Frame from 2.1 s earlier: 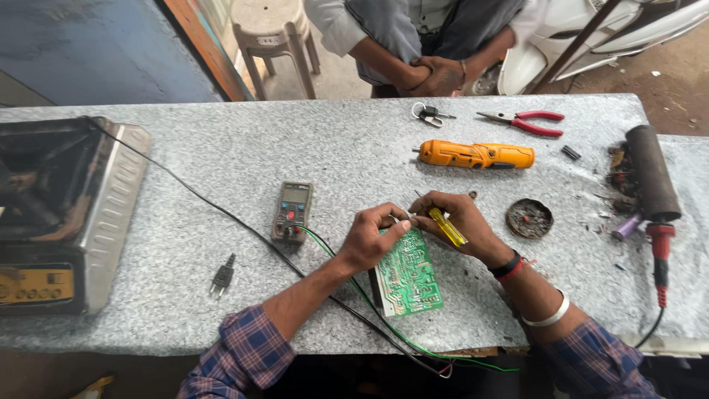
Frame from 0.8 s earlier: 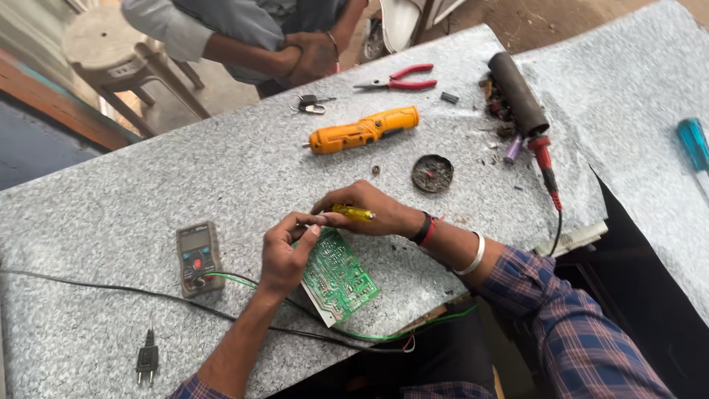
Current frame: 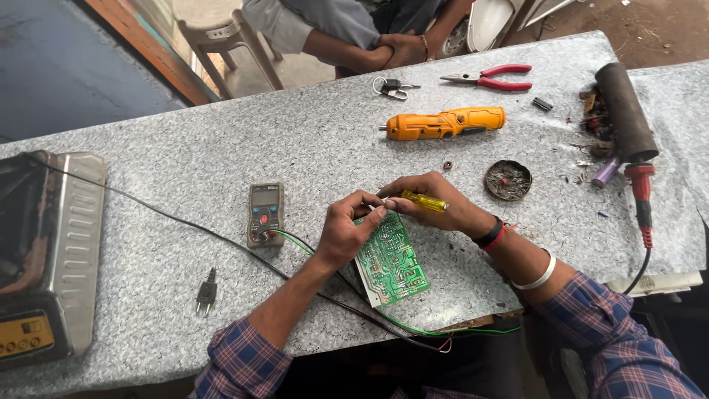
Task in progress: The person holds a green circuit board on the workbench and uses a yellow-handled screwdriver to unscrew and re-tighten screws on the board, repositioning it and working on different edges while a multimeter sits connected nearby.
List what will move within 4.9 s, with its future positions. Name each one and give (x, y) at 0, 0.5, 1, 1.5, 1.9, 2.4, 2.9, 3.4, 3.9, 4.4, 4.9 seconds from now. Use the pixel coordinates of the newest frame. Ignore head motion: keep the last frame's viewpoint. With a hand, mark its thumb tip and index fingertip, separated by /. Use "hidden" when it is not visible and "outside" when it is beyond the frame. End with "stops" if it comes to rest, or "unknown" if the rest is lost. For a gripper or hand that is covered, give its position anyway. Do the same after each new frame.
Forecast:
left hand: (383, 211)/(382, 207) (386, 211)/(384, 208) (383, 210)/(383, 209) (389, 208)/(384, 206) (386, 211)/(381, 211) (385, 212)/(381, 213) (384, 211)/(382, 212) (391, 217)/(386, 214) (400, 215)/(391, 209) (396, 214)/(388, 209) (392, 216)/(388, 215)
right hand: (390, 204)/(381, 196) (391, 204)/(383, 195) (390, 204)/(384, 194) (394, 203)/(385, 191) (393, 208)/(385, 195) (392, 208)/(384, 195) (390, 210)/(383, 194) (395, 214)/(383, 201) (406, 208)/(392, 194) (403, 205)/(392, 195) (397, 213)/(388, 198)

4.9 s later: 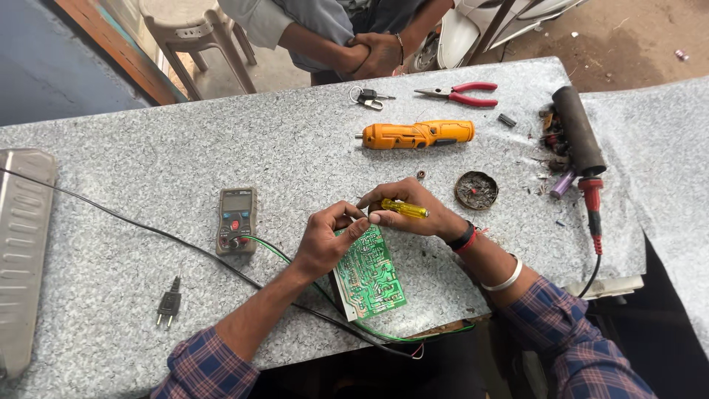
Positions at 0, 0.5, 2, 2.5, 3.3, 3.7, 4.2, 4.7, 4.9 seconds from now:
green circuit board: (368, 273) (367, 272) (367, 269) (354, 252) (356, 261) (356, 261) (355, 263) (351, 271) (356, 266)
yellow-handled screwdriver: (397, 206) (394, 200) (397, 192) (414, 188) (414, 189) (416, 191) (414, 192) (403, 194) (407, 191)
left hand: (367, 224)/(363, 223) (365, 225)/(360, 222) (359, 219)/(359, 220) (334, 197)/(345, 209) (361, 224)/(362, 219) (360, 225)/(363, 217) (357, 225)/(358, 217) (352, 226)/(353, 218) (360, 225)/(364, 219)
right hand: (371, 221)/(363, 206) (378, 203)/(361, 189) (391, 180)/(360, 188) (385, 195)/(379, 199) (386, 201)/(375, 205) (385, 204)/(378, 207) (383, 207)/(376, 210) (377, 210)/(373, 215) (379, 204)/(373, 210)

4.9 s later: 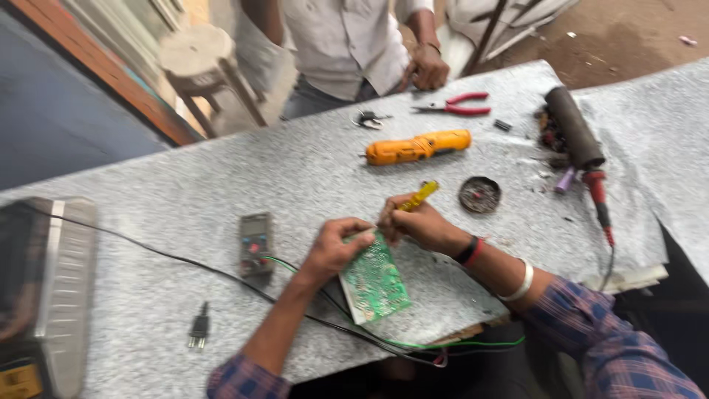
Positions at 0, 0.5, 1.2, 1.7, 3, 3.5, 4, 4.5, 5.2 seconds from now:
green circuit board: (372, 278) (375, 273) (376, 279) (380, 296) (363, 268) (364, 282) (372, 273) (377, 273) (379, 275)
yellow-handled screwdriver: (413, 202) (418, 198) (415, 200) (416, 224) (412, 221) (416, 214) (435, 206) (422, 196) (431, 199)
left hand: (372, 238)/(375, 233) (383, 232)/(388, 230) (393, 238)/(396, 247) (386, 254)/(383, 264) (368, 235)/(377, 229) (376, 255)/(379, 206) (335, 198)/(378, 225) (371, 226)/(379, 229) (373, 231)/(383, 234)
right hand: (387, 217)/(383, 223) (384, 212)/(377, 219) (387, 221)/(381, 229) (388, 243)/(383, 250) (382, 232)/(371, 234) (383, 224)/(378, 234) (406, 197)/(384, 223) (393, 213)/(385, 213) (401, 216)/(397, 218)

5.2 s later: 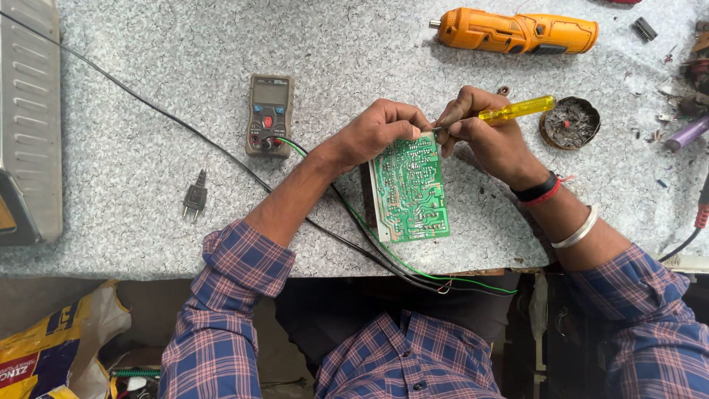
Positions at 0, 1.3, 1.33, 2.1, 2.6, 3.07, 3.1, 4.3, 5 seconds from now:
green circuit board: (408, 188) (387, 205) (388, 204) (404, 199) stops
yellow-handled screwdriver: (504, 113) (483, 127) (482, 128) (495, 124) (493, 127) (492, 129) (492, 128) (477, 140) (482, 138)
left hand: (417, 136)/(427, 142) (414, 144)/(405, 160) (413, 144)/(405, 160) (410, 132)/(425, 150) (414, 131)/(422, 153) (412, 131)/(419, 155) (411, 132)/(419, 155) (410, 123)/(424, 139) (418, 130)/(427, 142)
right hand: (456, 125)/(450, 127) (447, 150)/(438, 157) (446, 151)/(438, 157) (449, 146)/(446, 152) (451, 149)/(444, 155) (453, 153)/(445, 159) (454, 153)/(445, 159) (425, 149)/(437, 162) (427, 149)/(444, 165)

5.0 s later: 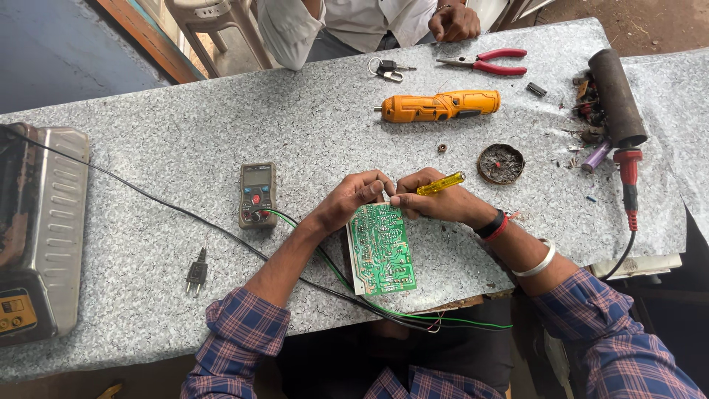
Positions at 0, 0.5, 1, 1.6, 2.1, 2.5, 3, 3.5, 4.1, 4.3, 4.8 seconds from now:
green circuit board: (381, 248) (381, 247) (382, 247) (381, 247) (380, 247) (380, 247) (381, 246) (382, 246) (383, 237) (398, 204) (392, 253)
yellow-handled screwdriver: (434, 186) (435, 185) (434, 185) (433, 186) (433, 186) (433, 186) (433, 186) (434, 186) (436, 181) (445, 168) (446, 173)
left hand: (378, 187)/(391, 197) (387, 193)/(395, 194) (387, 195)/(395, 194) (387, 195)/(394, 195) (387, 193)/(395, 194) (388, 193)/(394, 194) (390, 190)/(396, 192) (391, 191)/(397, 193) (378, 187)/(387, 176) (375, 180)/(378, 155) (382, 225)/(406, 205)
right hand: (392, 202)/(410, 213) (393, 201)/(410, 213) (392, 201)/(410, 213) (391, 200)/(410, 213) (392, 201)/(409, 213) (392, 201)/(408, 212) (392, 200)/(411, 212) (395, 198)/(412, 211) (395, 191)/(404, 205) (407, 168)/(405, 178) (407, 183)/(405, 189)

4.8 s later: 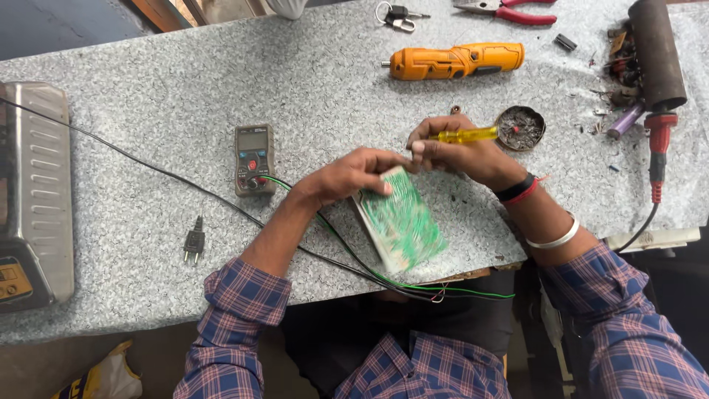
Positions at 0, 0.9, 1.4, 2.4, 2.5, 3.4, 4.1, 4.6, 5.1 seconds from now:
green circuit board: (398, 222) (385, 210) (389, 165) (385, 198) stops
yellow-handled screwdriver: (460, 136) (445, 150) (474, 127) (461, 143) (457, 146) (456, 163) stops
left hand: (389, 192)/(414, 171) (331, 109)/(383, 104) (342, 109)/(378, 99) (385, 168)/(412, 136) (375, 172)/(411, 137) (374, 175)/(412, 143) stops
right hand: (417, 147)/(414, 154) (405, 170)/(419, 160) (431, 138)/(445, 125) (422, 155)/(434, 149) (421, 163)/(427, 156) (434, 178)/(422, 171) stops

